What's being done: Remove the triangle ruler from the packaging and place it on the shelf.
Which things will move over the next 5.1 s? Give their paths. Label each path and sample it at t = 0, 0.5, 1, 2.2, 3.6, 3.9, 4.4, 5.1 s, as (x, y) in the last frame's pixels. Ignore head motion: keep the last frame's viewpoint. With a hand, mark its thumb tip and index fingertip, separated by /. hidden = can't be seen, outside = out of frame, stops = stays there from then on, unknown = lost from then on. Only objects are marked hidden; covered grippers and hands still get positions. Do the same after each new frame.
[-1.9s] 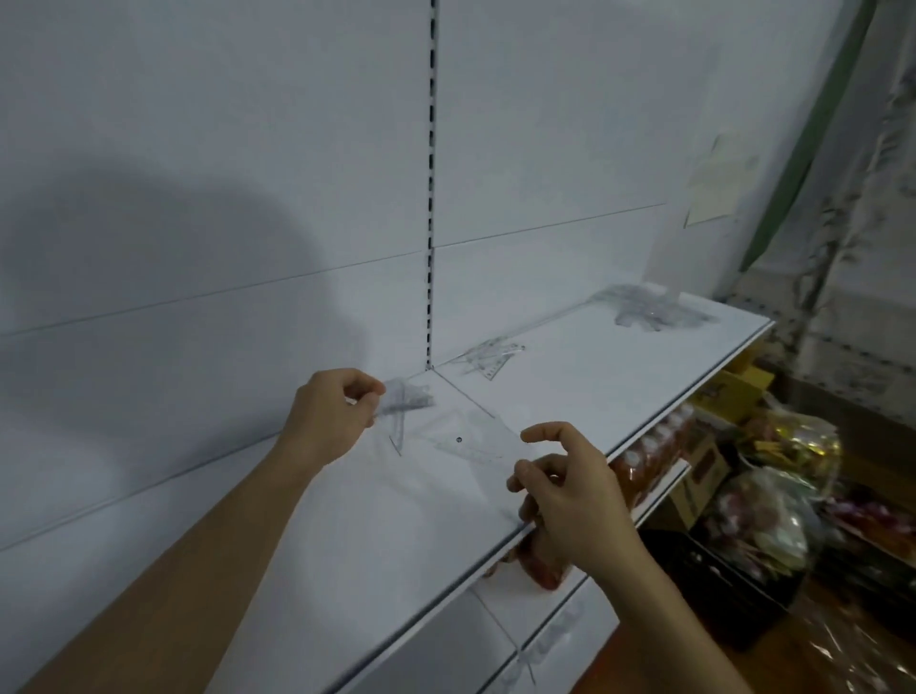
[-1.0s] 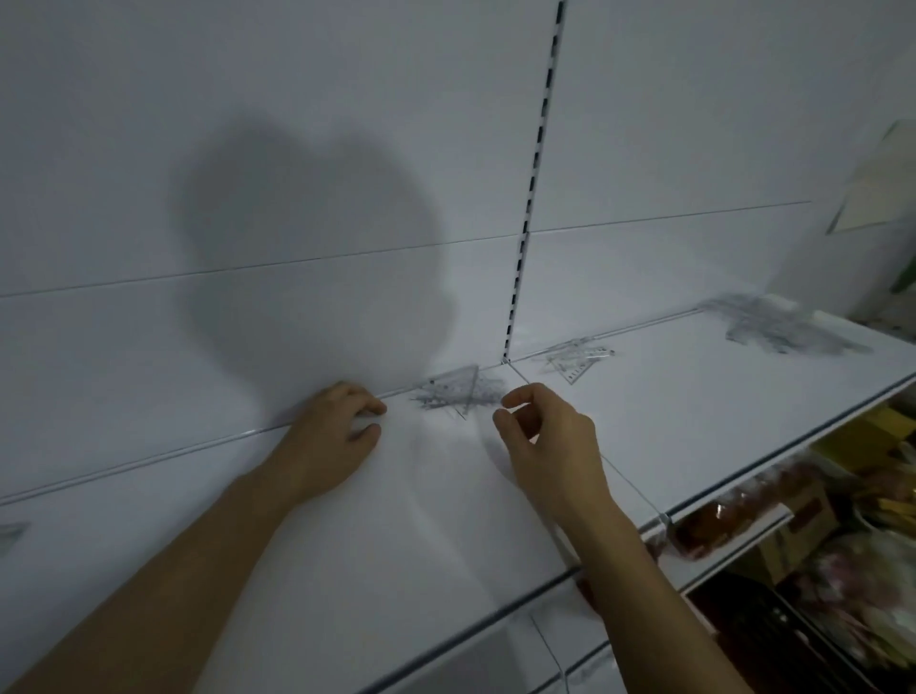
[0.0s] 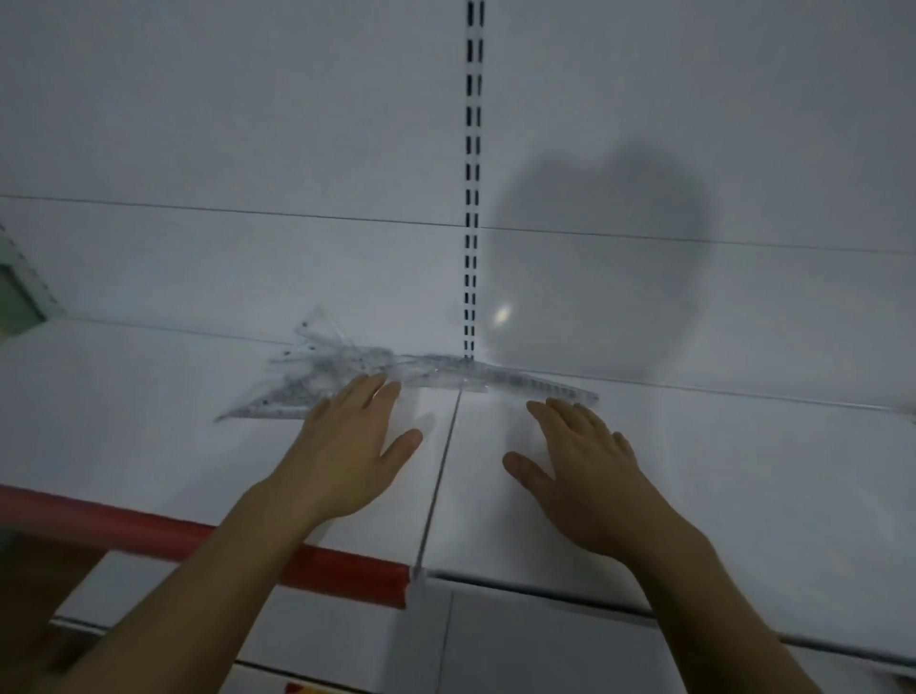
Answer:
clear triangle ruler: hidden hidden (274, 349) (600, 353) outside hidden hidden hidden
clear triangle ruler with dot: hidden (304, 329) (304, 310) (726, 372) outside outside hidden hidden
left hand: (423, 428)/(397, 375) (285, 349)/(282, 330) (278, 339)/(271, 340) (539, 344)/(551, 341) outside/(905, 395) (801, 423)/(779, 403) (439, 418)/(427, 395) (286, 394)/(279, 368)
right hand: (508, 448)/(532, 393) (340, 353)/(370, 330) (347, 328)/(340, 337) (783, 422)/(758, 418) outside outside (549, 449)/(554, 374) (313, 416)/(355, 372)

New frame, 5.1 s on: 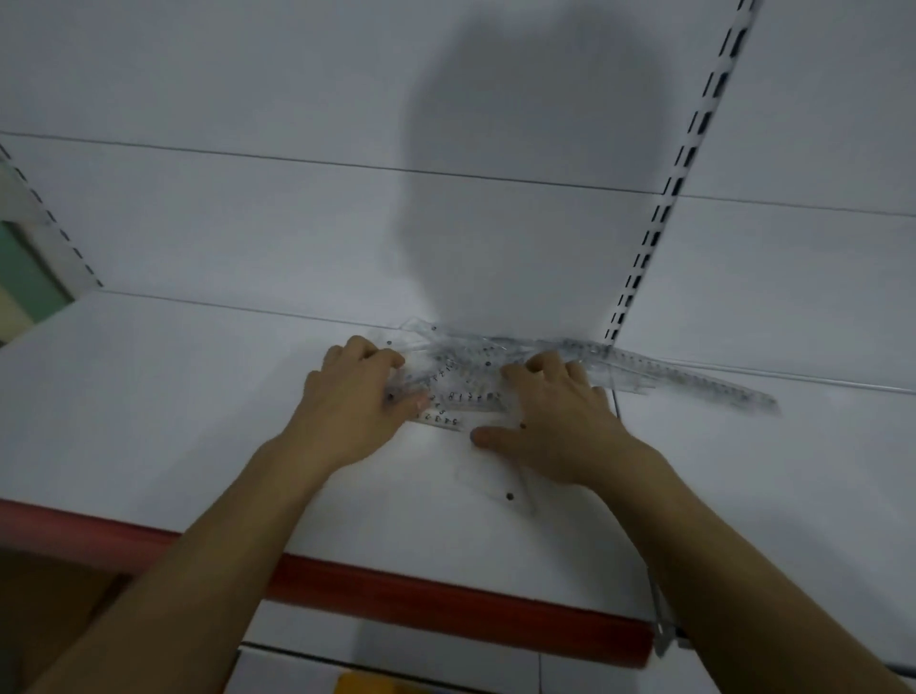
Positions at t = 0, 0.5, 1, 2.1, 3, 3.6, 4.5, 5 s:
triangle ruler with bold numbers: (451, 389) (434, 371) (442, 354) outside outside outside hidden hidden
clear triangle ruler: hidden (501, 353) (547, 349) outside outside outside hidden hidden
left hand: (424, 398)/(402, 364) (401, 365)/(394, 371) (414, 326)/(419, 338) outside outside outside outside outside/(485, 620)
right hand: (473, 429)/(501, 371) (531, 356)/(523, 361) (585, 340)/(583, 385) outside outside outside outside outside/(764, 611)

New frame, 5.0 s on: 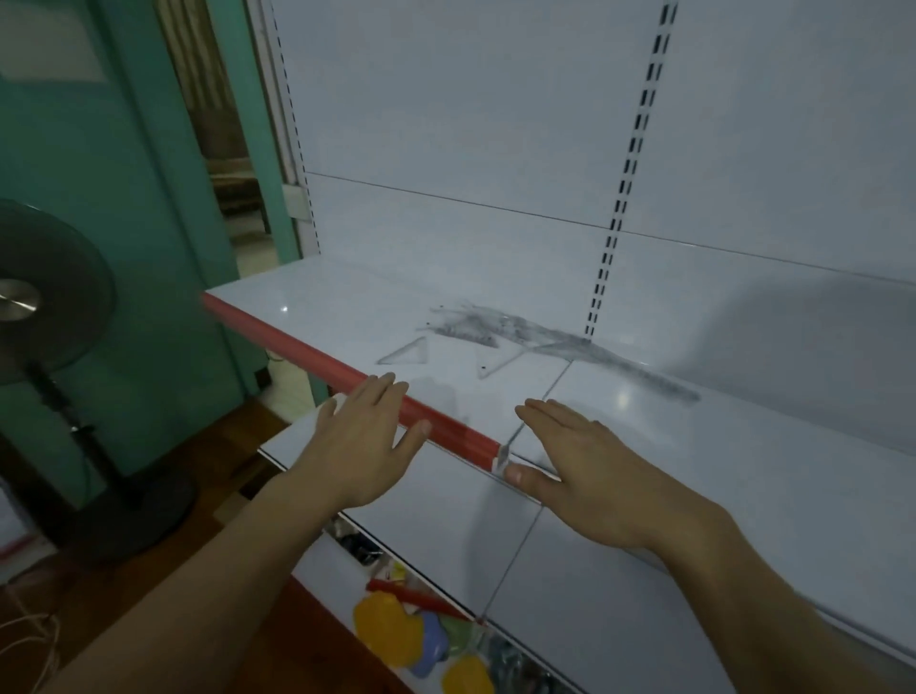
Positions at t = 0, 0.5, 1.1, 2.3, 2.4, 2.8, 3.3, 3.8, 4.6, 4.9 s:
triangle ruler with bold numbers: (465, 329) (465, 329) (465, 315) (469, 309) (471, 303) (504, 318) (618, 350) outside outside outside
clear triangle ruler with dot: hidden hidden hidden (494, 295) (510, 302) (586, 351) (684, 435) outside outside outside
left hand: (426, 418)/(404, 375) (389, 335)/(378, 310) (442, 298)/(451, 289) (457, 285)/(452, 298) (457, 280)/(460, 290) (490, 312)/(486, 274) (577, 350)/(578, 349) outside outside outside
right hand: (507, 460)/(518, 395) (471, 343)/(484, 324) (470, 316)/(473, 302) (502, 293)/(494, 300) (524, 298)/(512, 308) (599, 351)/(584, 360) (704, 417)/(717, 443) outside outside outside

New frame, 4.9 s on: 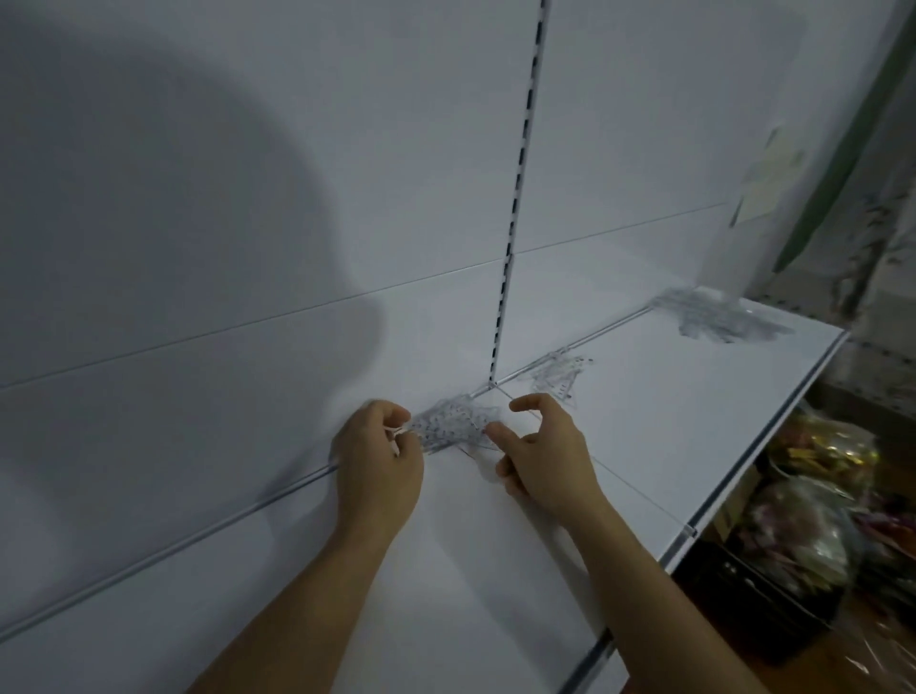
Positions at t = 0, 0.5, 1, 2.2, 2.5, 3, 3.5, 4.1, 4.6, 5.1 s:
triangle ruler with bold numbers: hidden hidden hidden hidden hidden hidden hidden outside (472, 563) (462, 461)
short clear straight ruler: hidden hidden hidden outside outside outside outside outside (603, 578) (575, 421)
left hand: (403, 439)/(407, 421) (394, 459)/(392, 440) outside unknown
right hand: (493, 422)/(512, 409) (629, 579)/(629, 512) outside outside outside outside unknown

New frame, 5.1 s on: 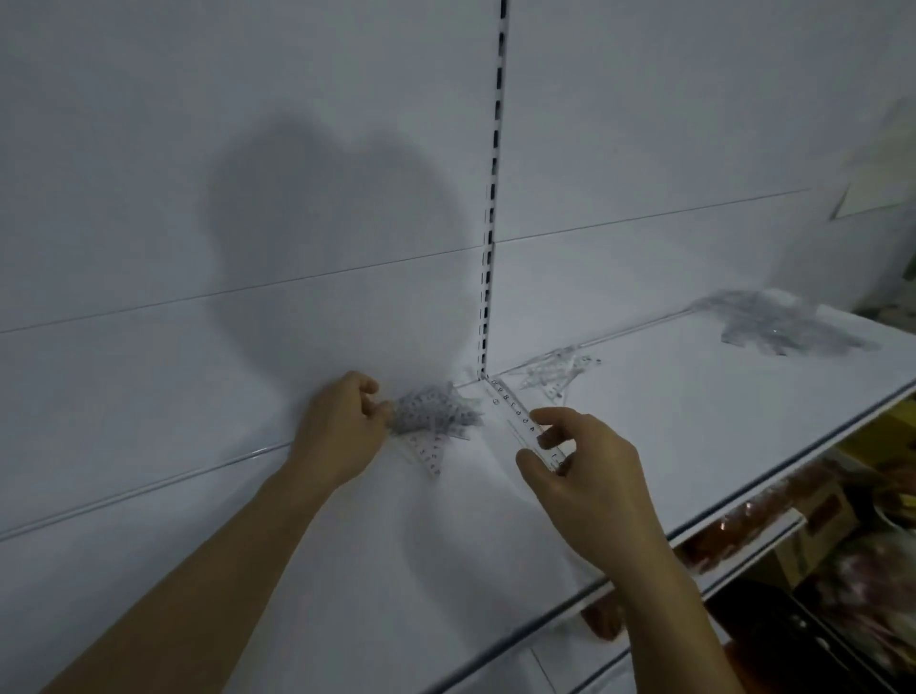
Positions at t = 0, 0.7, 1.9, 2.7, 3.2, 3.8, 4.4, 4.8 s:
short clear straight ruler: (522, 418) (591, 345) (735, 308) hidden hidden hidden hidden hidden
left hand: (386, 399)/(375, 389) (522, 347)/(519, 336) (710, 351)/(676, 332) (412, 530)/(351, 501) outside unknown
right hand: (523, 450)/(530, 408) (601, 381)/(599, 343) (748, 329)/(735, 319) (538, 516)/(496, 437) outside outside outside outside

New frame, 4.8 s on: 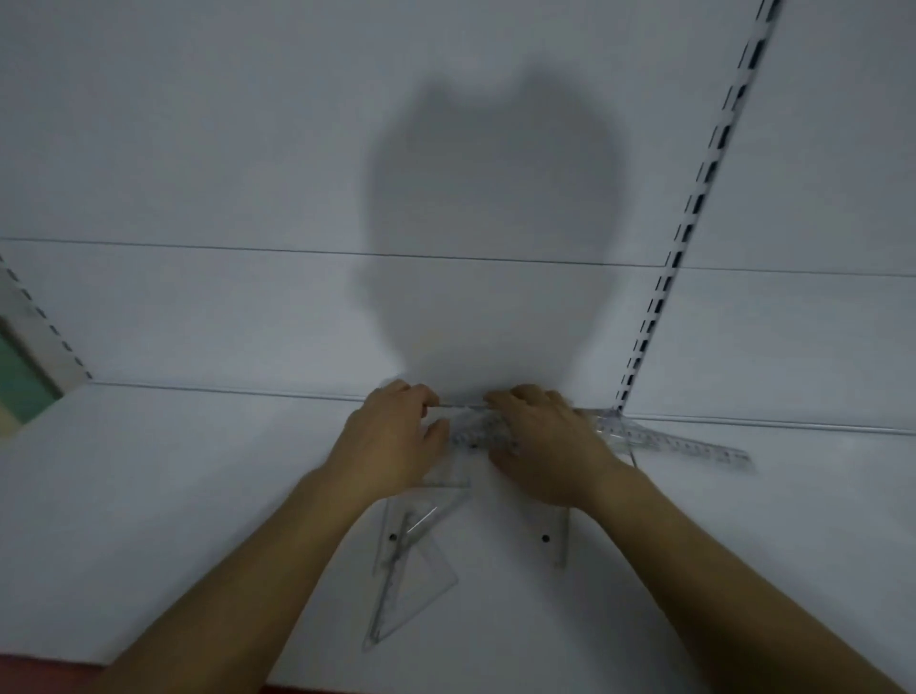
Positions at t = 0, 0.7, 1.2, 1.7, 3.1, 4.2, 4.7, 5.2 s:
clear triangle ruler with dot: (447, 436) (443, 418) (470, 378) (866, 483) outside outside hidden hidden
clear triangle ruler: hidden (489, 416) (517, 403) (889, 487) outside outside hidden hidden
left hand: (445, 420)/(439, 402) (404, 393)/(414, 407) (423, 395)/(436, 374) (778, 515)/(794, 455) outside outside (619, 501)/(552, 433) (533, 437)/(494, 401)
right hand: (493, 445)/(485, 394) (506, 419)/(501, 424) (552, 394)/(527, 415) outside outside outside (778, 559)/(749, 467) (613, 452)/(616, 403)

